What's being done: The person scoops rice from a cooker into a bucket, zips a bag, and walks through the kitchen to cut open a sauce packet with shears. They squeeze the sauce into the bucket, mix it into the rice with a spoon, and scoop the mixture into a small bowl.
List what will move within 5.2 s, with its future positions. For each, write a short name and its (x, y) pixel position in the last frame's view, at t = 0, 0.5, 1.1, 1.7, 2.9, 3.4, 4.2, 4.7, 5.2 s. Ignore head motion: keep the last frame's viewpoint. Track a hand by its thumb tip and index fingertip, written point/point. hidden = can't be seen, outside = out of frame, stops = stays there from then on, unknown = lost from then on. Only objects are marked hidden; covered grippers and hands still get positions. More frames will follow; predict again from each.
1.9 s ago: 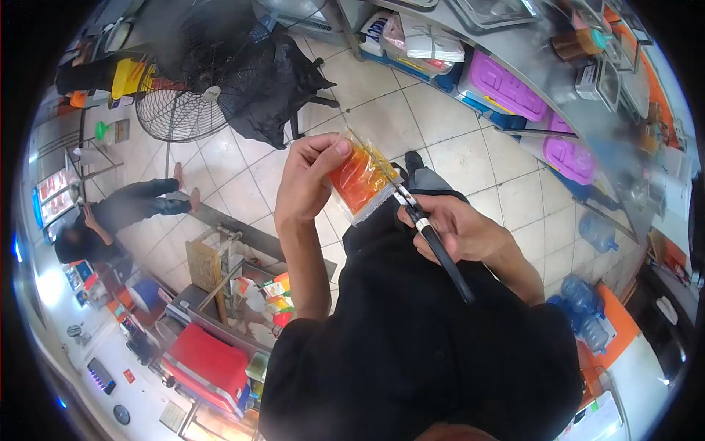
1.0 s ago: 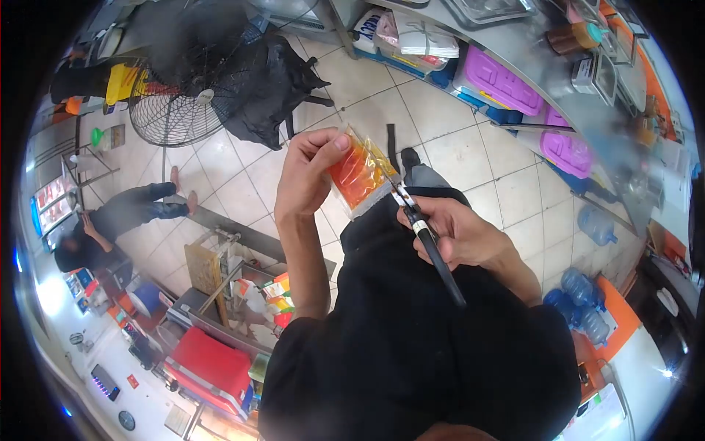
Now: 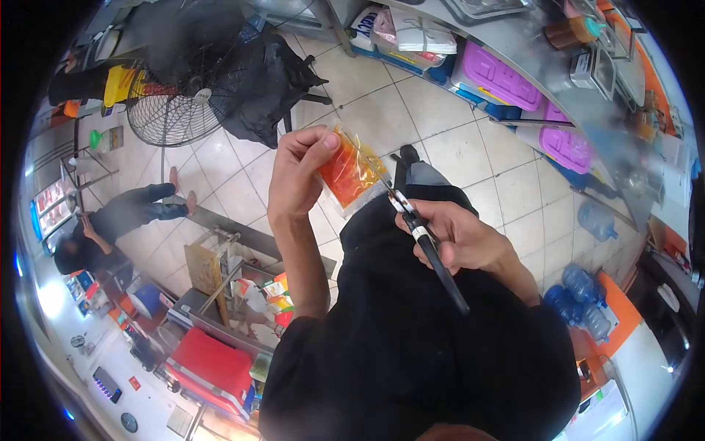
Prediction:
clear packet of orange sauce: (351, 171) (356, 176) (360, 175) (325, 165) (173, 246) (99, 199) (65, 193) (75, 234) (90, 285)
black-handled kitchen shears: (419, 232) (421, 226) (429, 223) (574, 104) hidden hidden hidden hidden hidden
left hand: (331, 137)/(339, 150) (338, 137)/(347, 147) (343, 138)/(351, 151) (297, 148)/(310, 149) (164, 250)/(168, 245) (94, 205)/(96, 199) (64, 191)/(66, 188) (78, 236)/(78, 232) (90, 279)/(91, 286)
right hand: (446, 253)/(400, 232) (441, 247)/(395, 229) (467, 239)/(404, 221) (567, 108)/(572, 111) (221, 170)/(221, 165) (91, 184)/(91, 182) (61, 188)/(61, 188) (71, 233)/(71, 233) (88, 285)/(88, 285)

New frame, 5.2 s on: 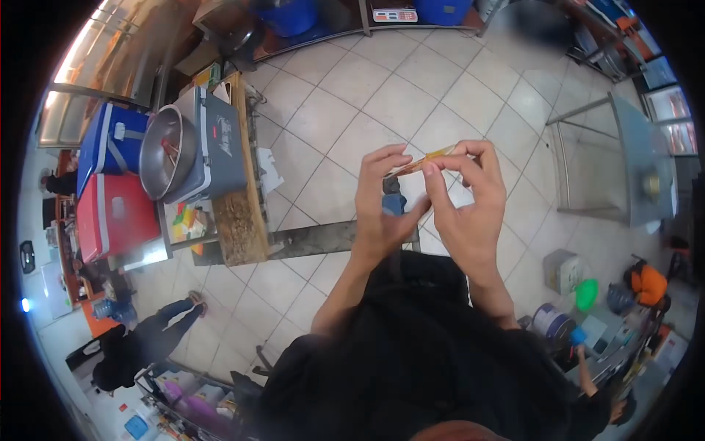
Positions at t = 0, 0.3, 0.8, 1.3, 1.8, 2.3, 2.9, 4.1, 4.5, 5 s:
clear packet of orange sauce: (421, 162) outside outside outside outside outside outside outside outside outside
left hand: (433, 194)/(410, 156) (348, 10)/(343, 4) outside outside outside outside outside outside outside outside
right hand: (431, 170)/(434, 167) outside outside outside outside outside outside outside outside outside

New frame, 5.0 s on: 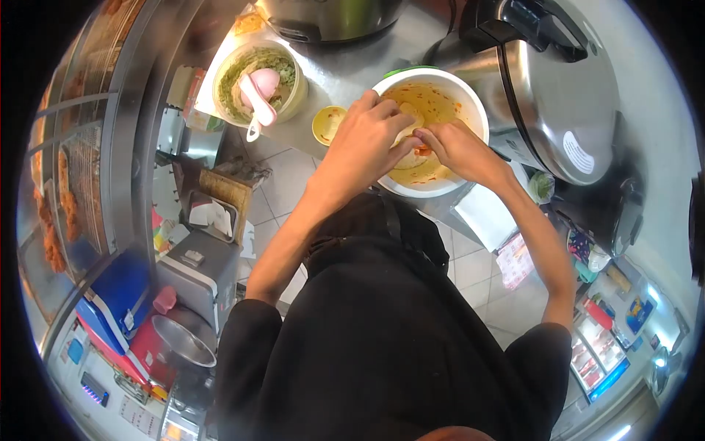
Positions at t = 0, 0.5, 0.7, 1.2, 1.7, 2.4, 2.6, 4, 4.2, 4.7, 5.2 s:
clear packet of orange sauce: (422, 148) (432, 149) (431, 153) (428, 153) (428, 154) (439, 160) (445, 159) (428, 134) (428, 134) (521, 226) (404, 402)
left hand: (413, 134)/(413, 118) (426, 148)/(428, 142) (422, 148)/(426, 141) (420, 145)/(423, 140) (422, 145)/(424, 142) (435, 147)/(434, 138) (431, 145)/(430, 138) (405, 114)/(418, 90) (413, 103)/(424, 84) (558, 152)/(554, 104) (474, 400)/(477, 394)
right hand: (417, 131)/(426, 145) (438, 141)/(433, 152) (431, 145)/(431, 152) (426, 149)/(436, 155) (432, 150)/(436, 149) (443, 155)/(442, 157) (445, 164)/(449, 164) (438, 143)/(439, 142) (441, 149)/(439, 145) (520, 239)/(508, 224) (397, 403)/(401, 400)

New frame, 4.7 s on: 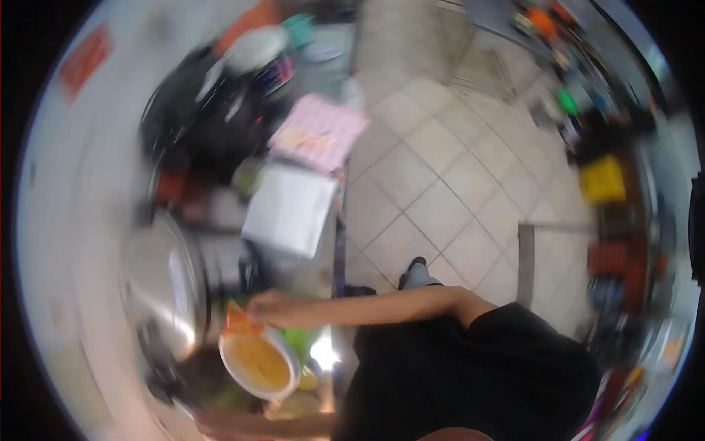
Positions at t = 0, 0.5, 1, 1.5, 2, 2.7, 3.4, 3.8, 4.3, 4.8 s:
clear packet of orange sauce: (241, 322) (551, 185) (595, 246) (612, 237) (619, 171) (596, 92) (565, 51) (535, 14) hidden hidden
left hand: (200, 408)/(190, 400) (490, 140)/(483, 133) (560, 138)/(557, 138) (588, 157)/(586, 158) (543, 160)/(539, 162) (551, 99)/(548, 101) (562, 50)/(561, 52) (550, 36)/(548, 38) (553, 34)/(552, 35) (579, 58)/(578, 59)
right hand: (247, 318)/(252, 321) (554, 194)/(549, 190) (594, 249)/(592, 245) (614, 241)/(611, 239) (621, 176)/(620, 175) (599, 95)/(597, 94) (567, 53)/(565, 53) (536, 12)/(534, 16) (553, 58)/(552, 60) (583, 82)/(581, 83)

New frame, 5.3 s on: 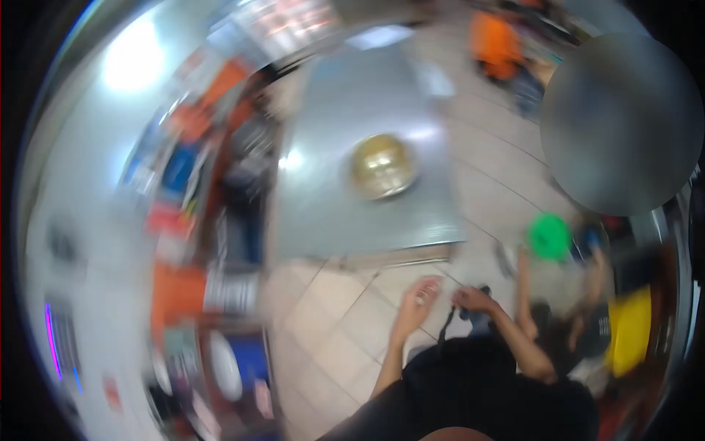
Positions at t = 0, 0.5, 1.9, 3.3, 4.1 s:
left hand: (436, 288)/(438, 279) outside outside outside outside
right hand: (451, 299)/(454, 300) (294, 405)/(299, 402) outside outside outside

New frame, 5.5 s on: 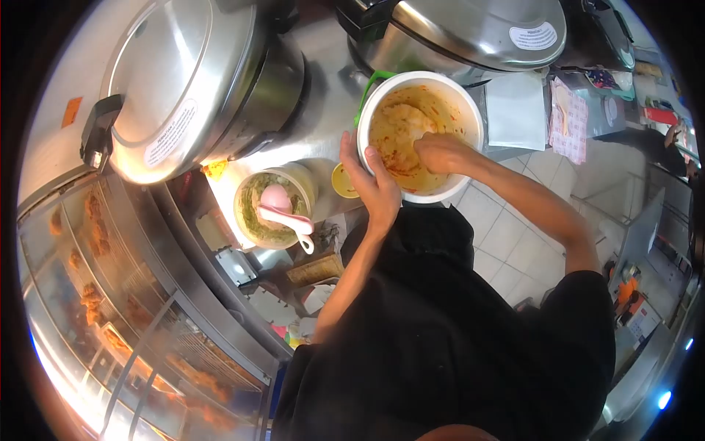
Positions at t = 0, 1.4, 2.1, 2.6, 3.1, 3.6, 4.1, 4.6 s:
cream plastic rice spoon: (412, 139) (402, 155) hidden hidden (390, 156) (398, 152) (406, 148) (415, 149)
right hand: (426, 147)/(427, 148) (422, 163)/(435, 160) (414, 140)/(412, 138) (425, 136)/(427, 136) (404, 154)/(410, 152) (431, 148)/(431, 149) (426, 163)/(433, 156) (428, 157)/(429, 157)

